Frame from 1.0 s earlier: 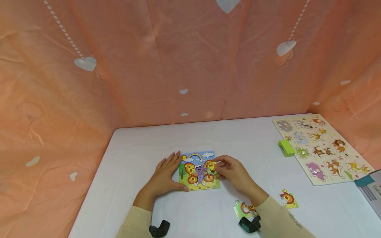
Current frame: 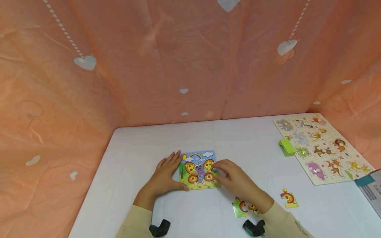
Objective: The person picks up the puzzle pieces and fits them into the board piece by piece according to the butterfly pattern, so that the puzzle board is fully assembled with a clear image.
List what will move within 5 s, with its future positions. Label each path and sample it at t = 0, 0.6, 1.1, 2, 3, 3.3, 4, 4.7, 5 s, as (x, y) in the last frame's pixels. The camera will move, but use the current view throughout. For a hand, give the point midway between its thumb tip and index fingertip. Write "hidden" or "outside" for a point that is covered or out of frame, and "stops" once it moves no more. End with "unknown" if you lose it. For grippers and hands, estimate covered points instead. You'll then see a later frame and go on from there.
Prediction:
green corner puzzle piece: (240, 208) (240, 208) (240, 208) (240, 199) (209, 180) (199, 176) (190, 178) stops
right hand: (210, 172) (231, 176) (234, 200) (231, 201) (208, 178) (197, 175) (186, 179) (188, 175) (197, 173)

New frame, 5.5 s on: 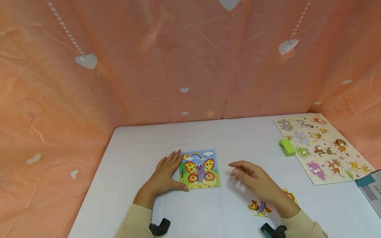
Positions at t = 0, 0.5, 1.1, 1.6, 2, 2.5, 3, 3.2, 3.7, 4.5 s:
purple butterfly-body puzzle piece: (259, 208) (259, 208) (258, 207) (254, 201) (244, 195) (221, 184) (202, 178) stops
right hand: (230, 169) (257, 172) (250, 206) (248, 200) (239, 192) (223, 183) (207, 178) (203, 177) (200, 177) (224, 170)

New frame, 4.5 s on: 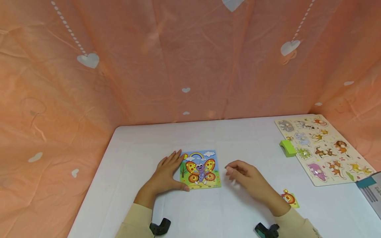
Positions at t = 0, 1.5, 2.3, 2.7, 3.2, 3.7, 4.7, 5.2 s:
orange lower-wing corner puzzle piece: (290, 199) (291, 199) (285, 197) (265, 188) (236, 182) (215, 178) (212, 178) (211, 178)
right hand: (225, 170) (286, 192) (283, 193) (263, 184) (236, 179) (217, 175) (215, 172) (213, 186)

